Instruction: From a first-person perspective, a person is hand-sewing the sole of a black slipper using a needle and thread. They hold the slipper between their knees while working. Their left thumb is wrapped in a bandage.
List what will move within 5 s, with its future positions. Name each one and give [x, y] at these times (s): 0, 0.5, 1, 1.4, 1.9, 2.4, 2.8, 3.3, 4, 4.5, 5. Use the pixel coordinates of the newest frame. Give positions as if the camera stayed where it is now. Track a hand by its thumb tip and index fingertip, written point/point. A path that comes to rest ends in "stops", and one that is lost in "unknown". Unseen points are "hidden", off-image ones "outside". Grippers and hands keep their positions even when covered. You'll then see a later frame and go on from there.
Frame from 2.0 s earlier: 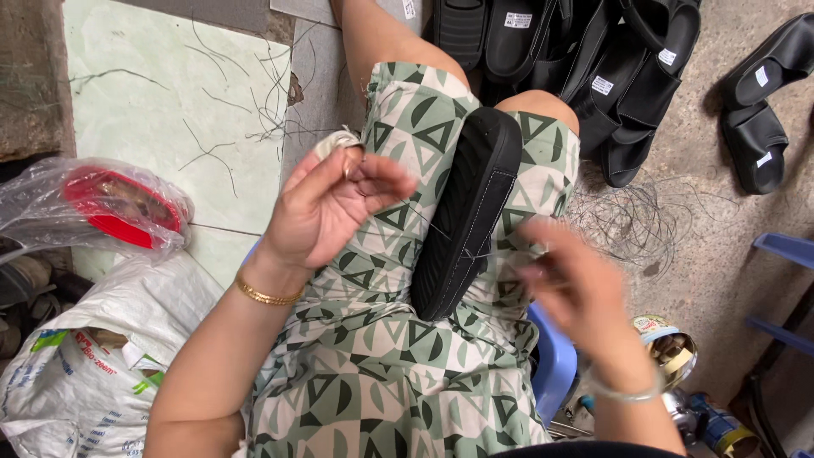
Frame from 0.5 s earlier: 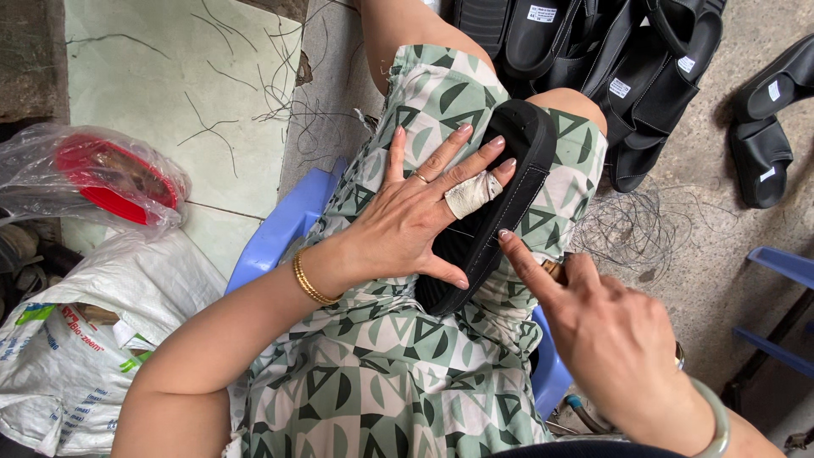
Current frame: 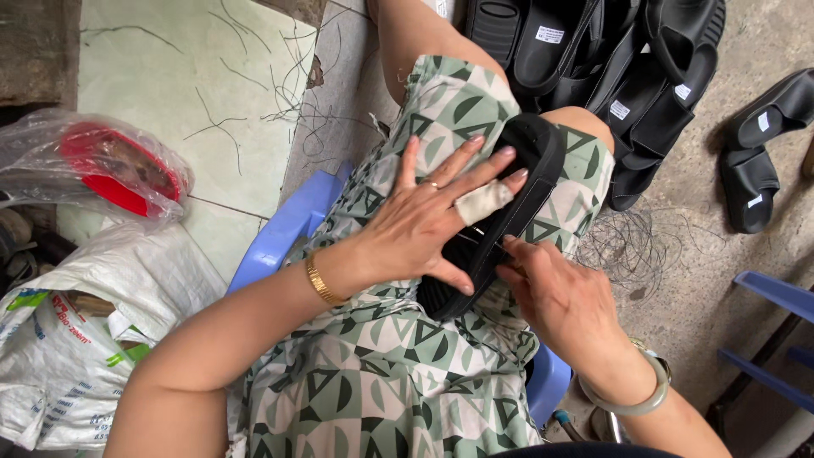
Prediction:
black slipper with stitched sole: [496, 219] [504, 213] [513, 217] [510, 216] [510, 216] [510, 216] [510, 216] [504, 213] [500, 220] [507, 217] [507, 208]
wooden-handled sewing awl: [514, 257] [522, 261] [533, 266] hidden hidden hidden hidden [547, 267] [519, 253] [534, 253] [561, 258]
thin sewing thread: [468, 239] [466, 239] [473, 243] [462, 234] [465, 225] [464, 209] [475, 222] [477, 225] [477, 225] [486, 227] [493, 247]
left hand: [468, 294]/[515, 185] [460, 246]/[460, 225] [465, 259]/[476, 212] [438, 244]/[425, 238] [395, 191]/[388, 192] outside/[377, 25] [448, 209]/[465, 122] [475, 287]/[526, 164] [478, 283]/[532, 171] [470, 236]/[475, 212] [494, 271]/[452, 250]
right hand: [506, 278]/[518, 245] [514, 272]/[523, 227] [538, 286]/[532, 234] [567, 328]/[574, 339] [609, 247]/[608, 257] [610, 288]/[613, 308] [566, 299]/[560, 253] [544, 287]/[523, 241] [516, 264]/[524, 244] [517, 258]/[541, 217] [601, 329]/[597, 307]

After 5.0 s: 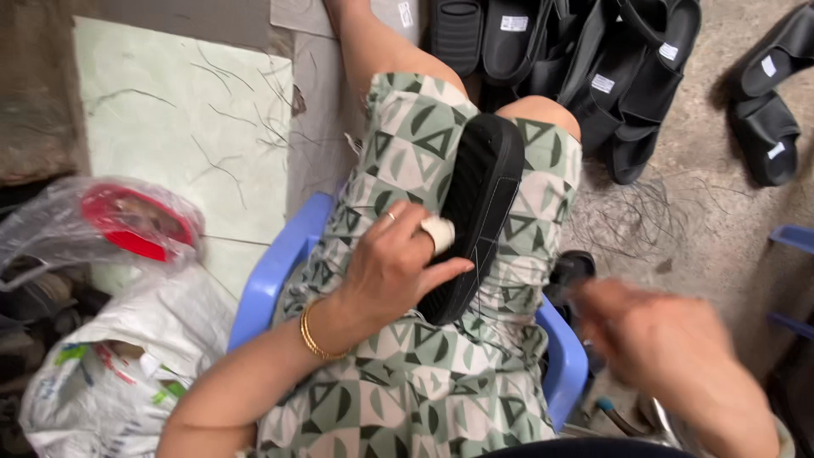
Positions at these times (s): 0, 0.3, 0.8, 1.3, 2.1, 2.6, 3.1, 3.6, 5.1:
black slipper with stitched sole: [476, 219] [478, 240] [481, 231] [481, 228] [487, 231] [478, 229] [477, 229] [476, 230] [483, 234]
wooden-handled sewing awl: [534, 260] [551, 261] [531, 275] [529, 265] [611, 262] [531, 263] [511, 253] [513, 253] [559, 260]
thin sewing thread: [468, 258] [488, 256] [489, 257] [492, 253] [457, 210] [458, 234] [457, 242] [456, 250] [461, 252]
left hand: [472, 281]/[427, 268] [466, 303]/[441, 256] [485, 313]/[455, 220] [494, 309]/[454, 211] [377, 19]/[395, 57] [467, 286]/[477, 171] [468, 287]/[490, 174] [436, 259]/[416, 273] [435, 328]/[449, 312]
right hand: [590, 325]/[585, 302] [521, 274]/[526, 265] [489, 283]/[505, 310] [493, 280]/[502, 294] [610, 247]/[607, 261] [533, 287]/[505, 238] [506, 270]/[499, 237] [514, 269]/[512, 224] [515, 289]/[516, 275]

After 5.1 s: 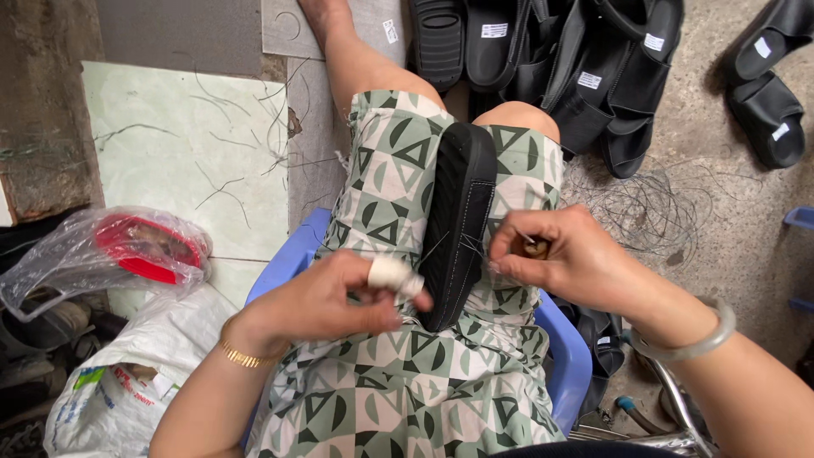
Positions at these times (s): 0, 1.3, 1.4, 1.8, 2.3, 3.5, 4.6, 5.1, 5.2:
wooden-handled sewing awl: [534, 247] [515, 244] [516, 244] [486, 230] [487, 234] [524, 253] [600, 228] [528, 233] [531, 235]
thin sewing thread: [435, 246] [432, 224] [432, 224] [431, 228] [429, 234] [433, 227] [423, 208] [428, 212] [428, 212]
left hand: [408, 321]/[424, 305] [454, 273]/[454, 147] [454, 274]/[460, 147] [459, 270]/[468, 148] [424, 284]/[432, 264] [405, 241]/[396, 243] [308, 153]/[293, 128] [458, 268]/[461, 141] [458, 267]/[464, 144]
right hand: [492, 279]/[493, 265] [513, 268]/[482, 223] [516, 268]/[483, 222] [484, 247]/[481, 221] [489, 251]/[479, 211] [494, 257]/[483, 245] [575, 228]/[573, 197] [525, 260]/[481, 215] [534, 262]/[480, 215]

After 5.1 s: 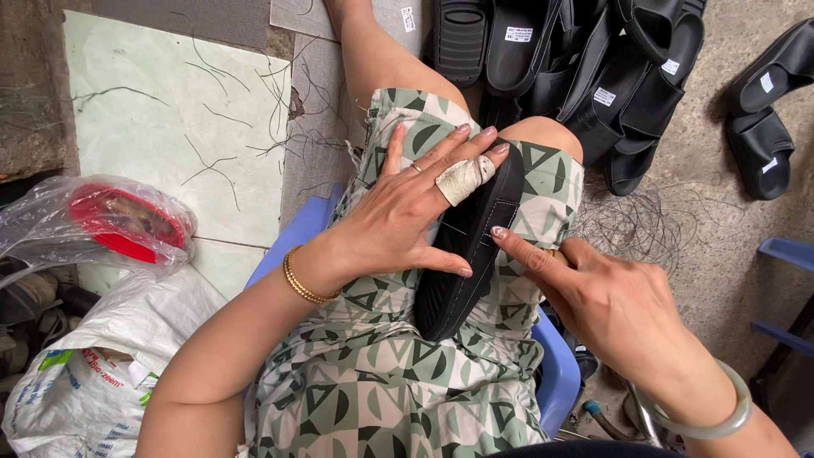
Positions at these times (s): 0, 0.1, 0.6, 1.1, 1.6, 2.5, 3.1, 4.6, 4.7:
wooden-handled sewing awl: [552, 258] [554, 260] [515, 254] [511, 248] [537, 263] [590, 293] [544, 285] [500, 264] [503, 267]
thin sewing thread: [454, 228] [454, 228] [449, 236] [451, 230] [462, 259] [432, 282] [433, 212] [438, 247] [438, 247]
left hand: [475, 286]/[500, 161] [474, 285]/[502, 163] [451, 262]/[444, 227] [450, 253]/[444, 209] [475, 318]/[418, 308] [419, 343]/[400, 334] outside/[365, 27] [464, 292]/[477, 188] [463, 296]/[468, 185]
right hand: [544, 284]/[505, 235] [553, 287]/[504, 234] [497, 273]/[513, 227] [510, 265]/[505, 220] [573, 284]/[579, 290] [552, 299]/[551, 307] [510, 277]/[514, 288] [494, 276]/[500, 239] [497, 280]/[501, 240]

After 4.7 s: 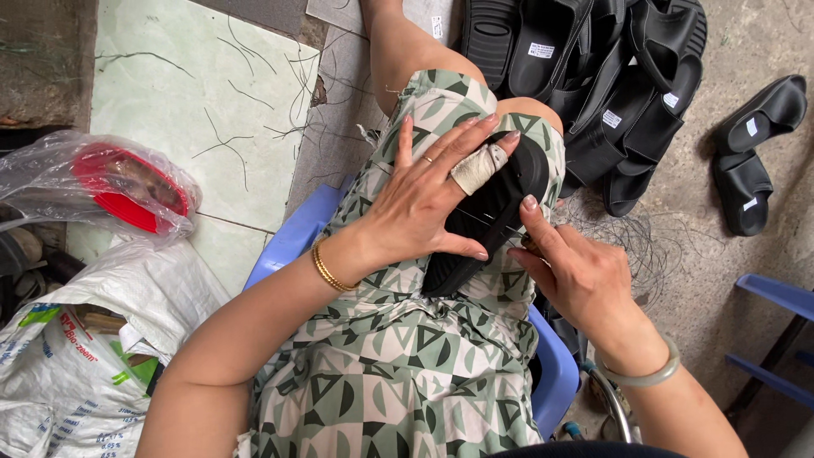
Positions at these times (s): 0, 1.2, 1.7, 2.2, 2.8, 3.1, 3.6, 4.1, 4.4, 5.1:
wooden-handled sewing awl: [528, 240] [524, 238] [552, 248] [572, 257] [600, 255] [555, 232] [554, 256] [551, 251] [559, 254] [530, 234]
thin sewing thread: [471, 214] [467, 227] [473, 215] [467, 220] [481, 194] [472, 173] [472, 210] stops
left hand: [484, 268]/[512, 149] [458, 236]/[460, 215] [473, 236]/[468, 194] [447, 226]/[431, 221] [434, 115]/[443, 130] outside/[435, 13] [478, 238]/[504, 134] [493, 260]/[522, 140] [492, 259]/[522, 142] [488, 252]/[521, 152]
right hand: [518, 255]/[531, 212] [520, 256]/[524, 212] [558, 266]/[544, 216] [548, 259]/[556, 244] [562, 255]/[559, 261] [529, 223]/[535, 236] [541, 277]/[525, 231] [535, 273]/[521, 228] [537, 275]/[520, 229] [517, 247]/[538, 202]

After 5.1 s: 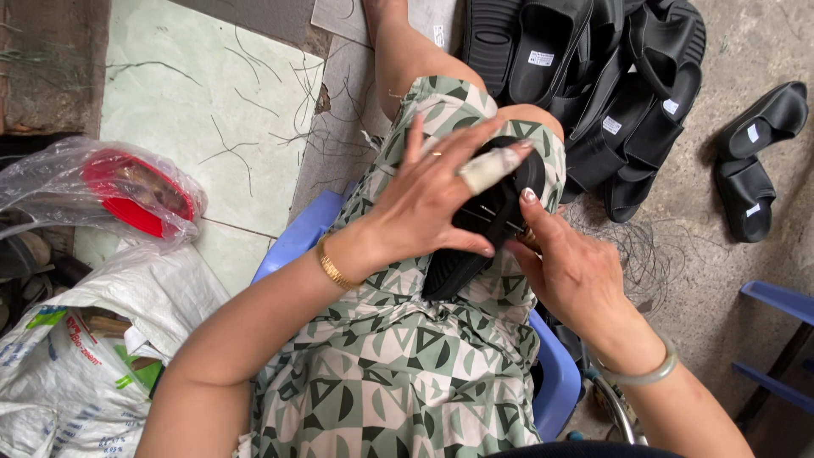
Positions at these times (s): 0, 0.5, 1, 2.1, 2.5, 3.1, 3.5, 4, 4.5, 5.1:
wooden-handled sewing awl: [528, 237] [522, 234] [556, 244] [584, 242] [582, 244] [552, 249] [533, 232] [527, 231] [541, 238] [575, 254]
thin sewing thread: [473, 216] [476, 218] [478, 211] [478, 185] [470, 200] [470, 206] [474, 207] [480, 208] [485, 208] [475, 232]
left hand: [487, 254]/[516, 156] [466, 227]/[476, 195] [481, 245]/[478, 187] [444, 41]/[450, 64] [387, 45]/[384, 59] [489, 256]/[517, 143] [496, 257]/[527, 147] [475, 263]/[453, 261] [478, 240]/[475, 188] [465, 262]/[434, 259]
right hand: [516, 250]/[536, 205] [517, 242]/[526, 206] [561, 262]/[548, 208] [553, 238]/[549, 244] [540, 237]/[552, 231] [540, 272]/[523, 225] [529, 251]/[524, 203] [522, 244]/[532, 208] [536, 252]/[533, 209] [539, 253]/[547, 249]

